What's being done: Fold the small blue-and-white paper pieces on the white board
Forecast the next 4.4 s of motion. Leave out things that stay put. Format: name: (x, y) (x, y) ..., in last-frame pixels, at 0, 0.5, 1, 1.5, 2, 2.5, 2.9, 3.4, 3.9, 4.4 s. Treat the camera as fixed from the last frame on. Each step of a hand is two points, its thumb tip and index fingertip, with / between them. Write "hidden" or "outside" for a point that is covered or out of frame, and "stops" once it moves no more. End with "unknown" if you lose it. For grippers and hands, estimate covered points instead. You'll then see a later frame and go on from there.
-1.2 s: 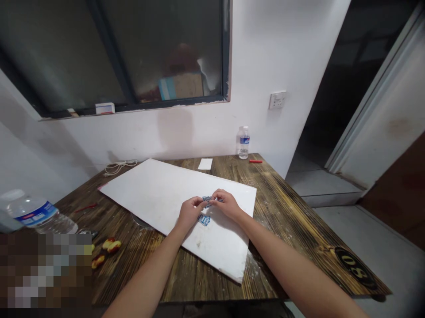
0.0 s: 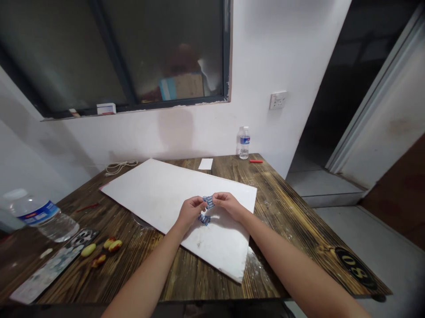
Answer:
small blue-and-white paper piece: hidden hidden (221, 189) (219, 199) hidden hidden hidden hidden hidden hidden
small blue-and-white paper piece: hidden hidden hidden hidden hidden hidden hidden (214, 196) (224, 185) hidden
left hand: (208, 203)/(205, 208) (209, 202)/(205, 206) (199, 195)/(197, 198) (202, 196)/(200, 200) (209, 202)/(207, 206) (209, 203)/(205, 207) (210, 205)/(206, 209) (208, 201)/(204, 206) (201, 196)/(199, 199) (205, 199)/(202, 204)
right hand: (212, 201)/(214, 203) (213, 200)/(214, 203) (222, 190)/(226, 190) (221, 196)/(224, 197) (208, 203)/(213, 202) (211, 202)/(213, 202) (213, 205)/(214, 205) (215, 196)/(218, 197) (225, 184)/(225, 187) (211, 198)/(212, 199)

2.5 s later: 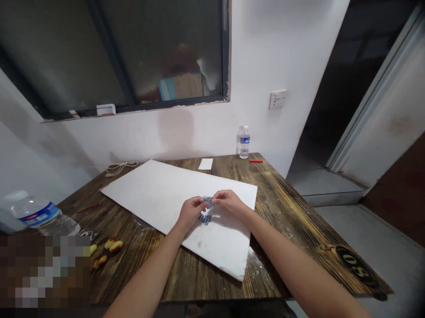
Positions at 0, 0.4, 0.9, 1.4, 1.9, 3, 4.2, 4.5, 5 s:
small blue-and-white paper piece: hidden hidden (215, 196) (224, 185) hidden (218, 192) (226, 187) (223, 193) hidden
left hand: (209, 203)/(206, 207) (210, 205)/(206, 209) (209, 201)/(205, 206) (201, 196)/(199, 199) (205, 199)/(202, 204) stops
right hand: (211, 202)/(213, 202) (213, 205)/(214, 205) (216, 196)/(218, 197) (225, 184)/(225, 187) (211, 198)/(212, 199) (219, 191)/(222, 193) (227, 187)/(227, 189) (225, 189)/(225, 194) (219, 193)/(222, 194)

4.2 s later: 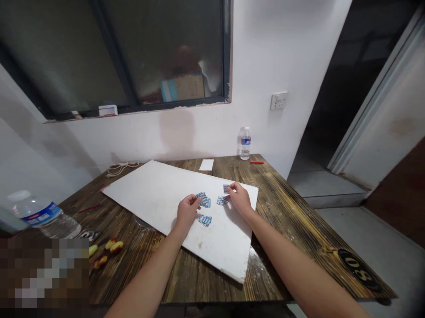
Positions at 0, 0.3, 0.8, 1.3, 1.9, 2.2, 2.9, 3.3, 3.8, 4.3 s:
left hand: (203, 198)/(200, 203) (203, 198)/(200, 203) (204, 199)/(200, 204) (208, 202)/(206, 207) (204, 199)/(201, 204) (204, 199)/(201, 205) (206, 200)/(202, 206) stops
right hand: (227, 188)/(228, 190) (226, 190)/(226, 195) (220, 194)/(223, 195) (212, 202)/(214, 203) (224, 193)/(226, 198) (225, 198)/(227, 201) (216, 196)/(220, 198) (210, 204)/(214, 203) (211, 203)/(215, 204) (212, 201)/(215, 202)

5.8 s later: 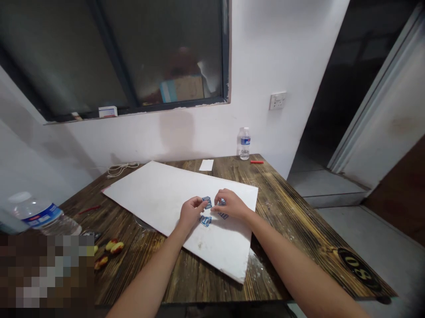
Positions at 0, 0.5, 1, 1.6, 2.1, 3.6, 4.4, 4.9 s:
small blue-and-white paper piece: hidden hidden (214, 196) (223, 212) hidden hidden hidden hidden
left hand: (208, 202)/(204, 207) (210, 205)/(209, 209) (207, 200)/(205, 204) (204, 198)/(202, 202) (208, 202)/(206, 206) (205, 199)/(201, 204) (212, 208)/(207, 211) (213, 209)/(208, 212)
right hand: (211, 210)/(216, 206) (211, 206)/(217, 206) (215, 197)/(219, 201) (225, 213)/(228, 211) (214, 204)/(217, 202) (223, 213)/(227, 210) (214, 206)/(217, 205) (215, 207)/(217, 208)

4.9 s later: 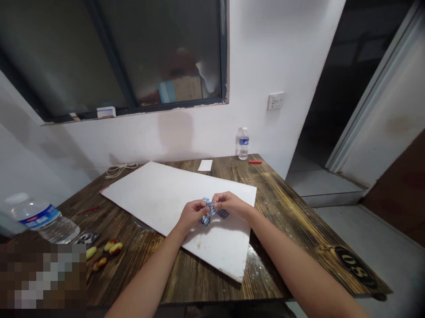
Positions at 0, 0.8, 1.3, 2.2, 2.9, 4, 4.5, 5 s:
left hand: (212, 209)/(207, 212) (207, 200)/(203, 205) (209, 203)/(204, 209) (204, 199)/(199, 203) (208, 204)/(204, 209) (205, 200)/(200, 205) stops
right hand: (213, 207)/(216, 207) (213, 202)/(216, 198) (211, 200)/(213, 200) (224, 211)/(225, 208) (213, 202)/(215, 199) (224, 209)/(226, 207) (226, 211)/(226, 205) (225, 192)/(228, 195)

